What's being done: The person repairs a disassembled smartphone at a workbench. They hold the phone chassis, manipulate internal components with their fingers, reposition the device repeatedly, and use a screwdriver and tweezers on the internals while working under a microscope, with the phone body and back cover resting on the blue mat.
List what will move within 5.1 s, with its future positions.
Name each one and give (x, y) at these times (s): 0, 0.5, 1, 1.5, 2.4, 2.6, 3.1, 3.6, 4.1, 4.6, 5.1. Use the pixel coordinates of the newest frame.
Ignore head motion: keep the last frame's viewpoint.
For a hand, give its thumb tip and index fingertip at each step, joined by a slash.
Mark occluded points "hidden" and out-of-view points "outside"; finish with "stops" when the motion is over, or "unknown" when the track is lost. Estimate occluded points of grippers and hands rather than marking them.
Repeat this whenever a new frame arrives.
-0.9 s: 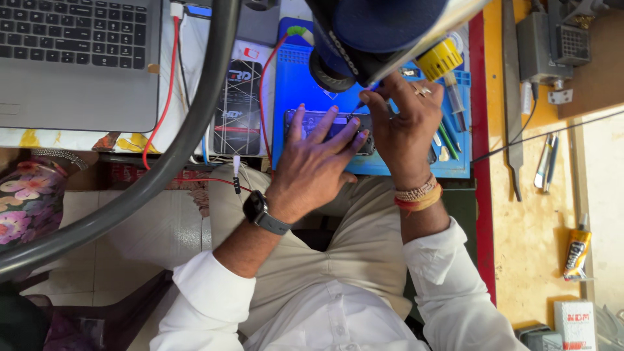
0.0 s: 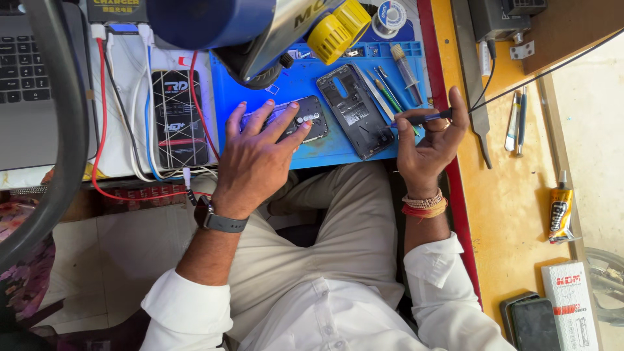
dark precision screwdriver: (421, 117) (409, 114) (399, 122) (347, 139) (346, 135) (346, 135) (329, 123) (326, 118) (325, 117) (330, 117) (327, 122)
right hand: (402, 119)/(455, 95) (391, 115)/(438, 89) (380, 123)/(434, 97) (333, 141)/(371, 120) (331, 138)/(368, 114) (331, 138)/(369, 112) (327, 126)/(340, 91) (328, 118)/(333, 77) (314, 125)/(325, 76) (314, 126)/(329, 81) (315, 124)/(326, 86)

